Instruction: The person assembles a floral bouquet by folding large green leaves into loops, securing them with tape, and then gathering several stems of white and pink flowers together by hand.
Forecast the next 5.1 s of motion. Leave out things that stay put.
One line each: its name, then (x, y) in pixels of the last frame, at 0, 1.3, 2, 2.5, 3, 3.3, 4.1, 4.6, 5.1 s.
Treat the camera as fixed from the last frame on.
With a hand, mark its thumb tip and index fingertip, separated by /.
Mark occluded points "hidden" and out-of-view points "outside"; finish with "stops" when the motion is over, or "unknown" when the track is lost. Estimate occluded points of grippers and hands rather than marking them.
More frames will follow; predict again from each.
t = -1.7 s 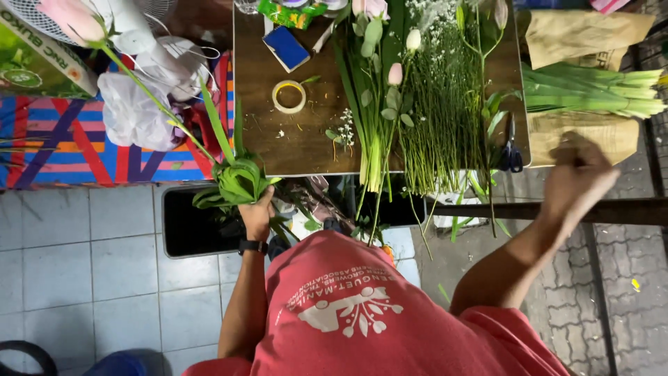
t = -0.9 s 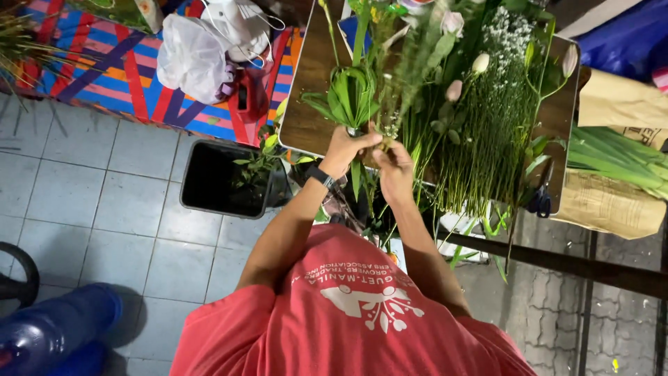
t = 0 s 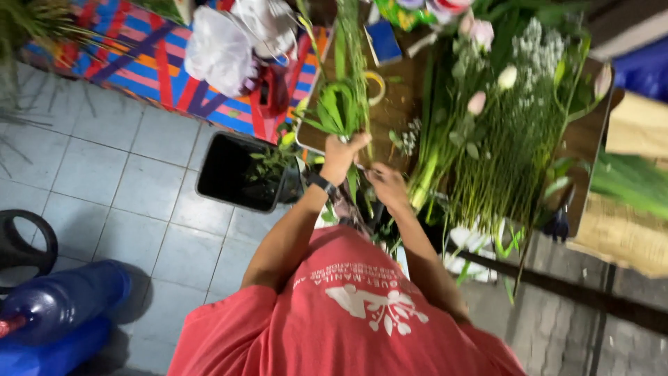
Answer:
bouquet with looped green leaves: (338, 107) (327, 99) (275, 97) (266, 93) (235, 87) (254, 103) (275, 116) (271, 125) (268, 127)
yellow-cored tape roll: hidden (302, 137) hidden hidden hidden hidden (310, 152) hidden hidden
left hand: (369, 140)/(361, 142) (349, 134)/(348, 129) (313, 99)/(319, 123) (293, 84)/(302, 104) (266, 87)/(276, 114) (288, 114)/(290, 131) (308, 137)/(302, 143) (306, 141)/(300, 147) (300, 142)/(297, 150)
right hand: (364, 171)/(372, 167) (343, 184)/(347, 180) (360, 192)/(358, 178) (405, 165)/(389, 168) (415, 189)/(411, 196) (435, 143)/(437, 150) (444, 156)/(444, 163) (437, 156)/(443, 160) (445, 181)/(448, 187)

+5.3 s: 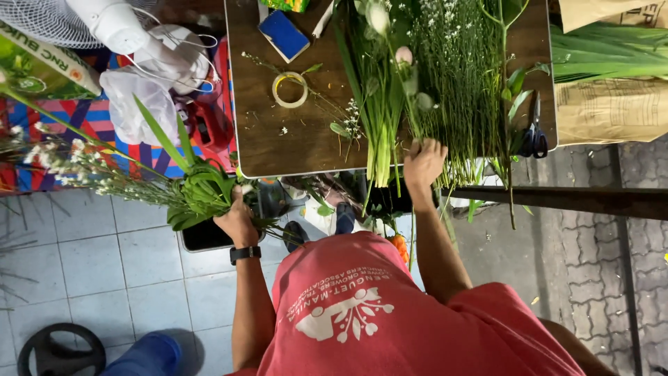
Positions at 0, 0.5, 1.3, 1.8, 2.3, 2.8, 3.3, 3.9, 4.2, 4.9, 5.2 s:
bouquet with looped green leaves: (198, 192) (203, 184) (200, 200) (196, 210) (202, 200) (226, 187) (239, 181) (257, 153) (262, 147) (271, 156) (272, 157)
pink rose stem: (415, 110) (376, 84) (350, 78) (320, 95) stops
white rose stem: (382, 29) hidden hidden (364, 29) hidden hidden hidden hidden hidden hidden hidden
white flower sprig: hidden hidden hidden hidden hidden hidden (536, 31) (426, 50) (306, 82) (304, 71) (304, 83)
left hand: (238, 185)/(239, 196) (244, 183)/(240, 190) (240, 199)/(245, 212) (233, 201)/(237, 213) (239, 191)/(242, 200) (263, 185)/(262, 193) (274, 174)/(261, 180) (292, 170)/(275, 161) (295, 179)/(282, 161) (293, 186)/(287, 176) (293, 186)/(290, 177)
right hand: (415, 137)/(420, 143) (366, 86)/(367, 85) (354, 73)/(355, 66) (341, 80)/(344, 85) (377, 63)/(378, 54) (499, 115)/(505, 115) (559, 69)/(569, 52) (396, 136)/(408, 119) (310, 166)/(316, 149) (288, 174)/(289, 154) (287, 178)/(284, 169)

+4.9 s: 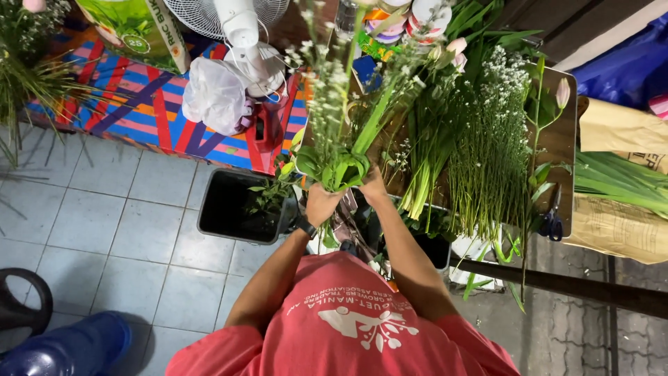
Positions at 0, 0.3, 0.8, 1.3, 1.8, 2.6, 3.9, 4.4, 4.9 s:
bouquet with looped green leaves: (336, 157) (336, 159) (343, 163) (340, 165) (301, 167) (287, 168) (320, 129) (313, 108) (264, 138)
white flower sprig: (391, 99) (387, 108) (394, 116) hidden hidden hidden hidden hidden hidden
white flower sprig: hidden hidden hidden hidden hidden (500, 161) (396, 143) (366, 167) hidden
left hand: (346, 188)/(341, 179) (345, 188)/(343, 181) (350, 190)/(345, 183) (350, 193)/(340, 178) (330, 190)/(324, 177) (321, 181)/(310, 171) (333, 149)/(323, 140) (340, 144)/(329, 142) (310, 160)/(300, 148)
right hand: (345, 177)/(352, 161) (343, 179)/(341, 172) (362, 195)/(358, 192) (364, 191)/(363, 189) (533, 203)/(532, 200) (499, 200)/(504, 205) (408, 204)/(404, 206) (393, 201)/(392, 201) (505, 137)/(521, 153)

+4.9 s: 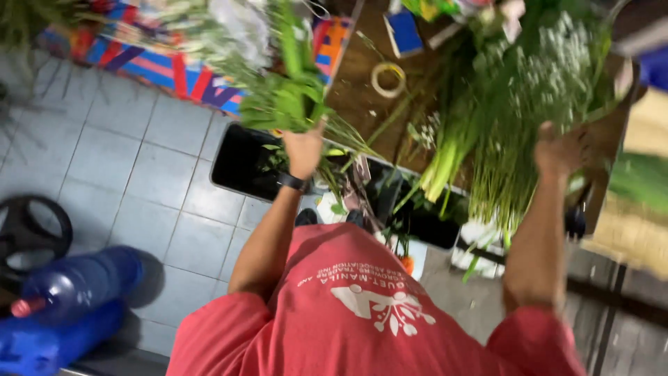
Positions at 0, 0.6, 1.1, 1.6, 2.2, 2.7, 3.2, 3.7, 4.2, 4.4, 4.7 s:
bouquet with looped green leaves: (282, 94) (308, 94) (314, 86) (318, 106) (321, 113) (329, 103) (329, 105) (330, 109) (306, 104) (316, 96) (333, 94)
white flower sprig: hidden (421, 83) (312, 97) (287, 113) (319, 105) (348, 97) hidden hidden hidden hidden hidden
left hand: (327, 125)/(319, 110) (344, 130)/(334, 144) (331, 126)/(330, 141) (346, 150)/(344, 149) (348, 153)/(333, 152) (354, 165)/(347, 165) (358, 163)/(350, 159) (367, 157)/(348, 153) (341, 154)/(336, 152) (348, 153)/(344, 146) (352, 156)/(357, 150)
right hand: (541, 127)/(554, 147) (409, 148)/(413, 138) (351, 153)/(344, 149) (346, 166)/(341, 165) (357, 167)/(357, 164) (360, 164)/(353, 167) (343, 179)/(338, 179) (343, 178)/(344, 173) (556, 167)/(550, 174) (582, 175)/(576, 178) (581, 154)/(582, 153)

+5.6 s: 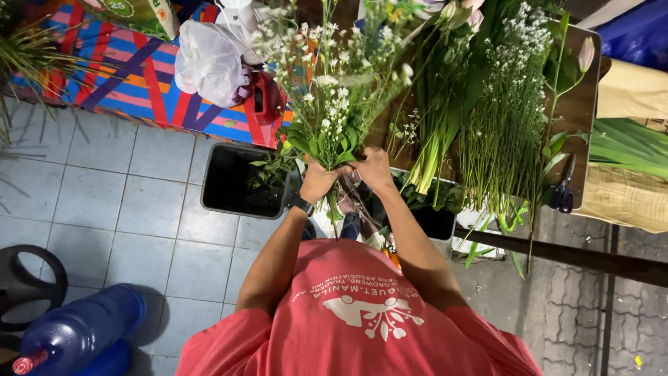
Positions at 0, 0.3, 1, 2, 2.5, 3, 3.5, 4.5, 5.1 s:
bouquet with looped green leaves: (332, 115) (333, 114) (345, 103) (401, 58) (435, 148) (404, 115) (418, 101) (340, 131) (283, 127)
lily stem with buds: (552, 110) (552, 110) (552, 110) (552, 110) (552, 110) (552, 110) (552, 110) hidden (552, 144)
yellow-cored tape roll: hidden hidden hidden (354, 118) (356, 155) (358, 185) (353, 166) hidden hidden
left hand: (355, 163)/(338, 166) (354, 164)/(329, 182) (364, 157)/(352, 160) (327, 27)/(327, 26) (343, 123)/(347, 116) (354, 171)/(345, 152) (360, 156)/(330, 149) (293, 152)/(277, 152) (333, 166)/(317, 168)
right hand: (350, 165)/(359, 160) (354, 163)/(363, 169) (353, 196)/(354, 192) (334, 110)/(340, 111) (308, 137)/(305, 128) (339, 176)/(344, 156) (359, 141)/(361, 163) (286, 262)/(287, 259) (520, 229)/(536, 229)

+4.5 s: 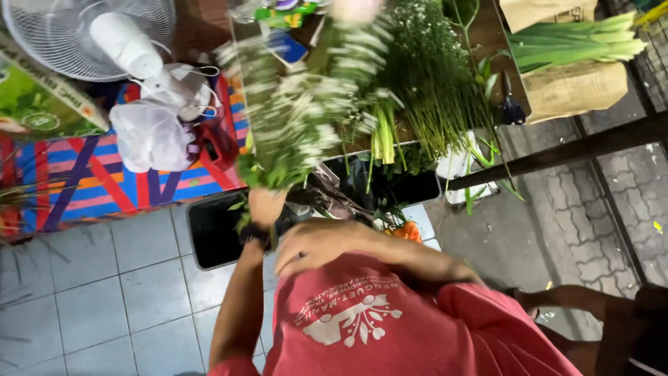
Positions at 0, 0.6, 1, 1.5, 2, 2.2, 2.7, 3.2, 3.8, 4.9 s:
bouquet with looped green leaves: (287, 136) (236, 157) (270, 155) (279, 126) (301, 87) (296, 75) (291, 99) (287, 99) (290, 107) (274, 114)
lily stem with buds: hidden (484, 65) (512, 26) (502, 20) (440, 36) (367, 67) (304, 85) (300, 97) (301, 102) (279, 111)
left hand: (254, 174)/(239, 180) (298, 172)/(285, 180) (328, 174)/(315, 173) (331, 149)/(324, 160) (348, 139)/(331, 138) (343, 143)/(325, 150) (348, 136)/(324, 148) (324, 132)/(318, 148) (337, 142)/(315, 133) (317, 151)/(286, 148)
right hand: (286, 270)/(286, 268) (492, 153)/(506, 146) (502, 102)/(509, 110) (498, 80)/(497, 88) (388, 153)/(389, 158) (355, 176)/(355, 176) (349, 186)/(344, 182) (342, 194)/(338, 182) (338, 200)/(339, 189) (332, 214)/(329, 202)

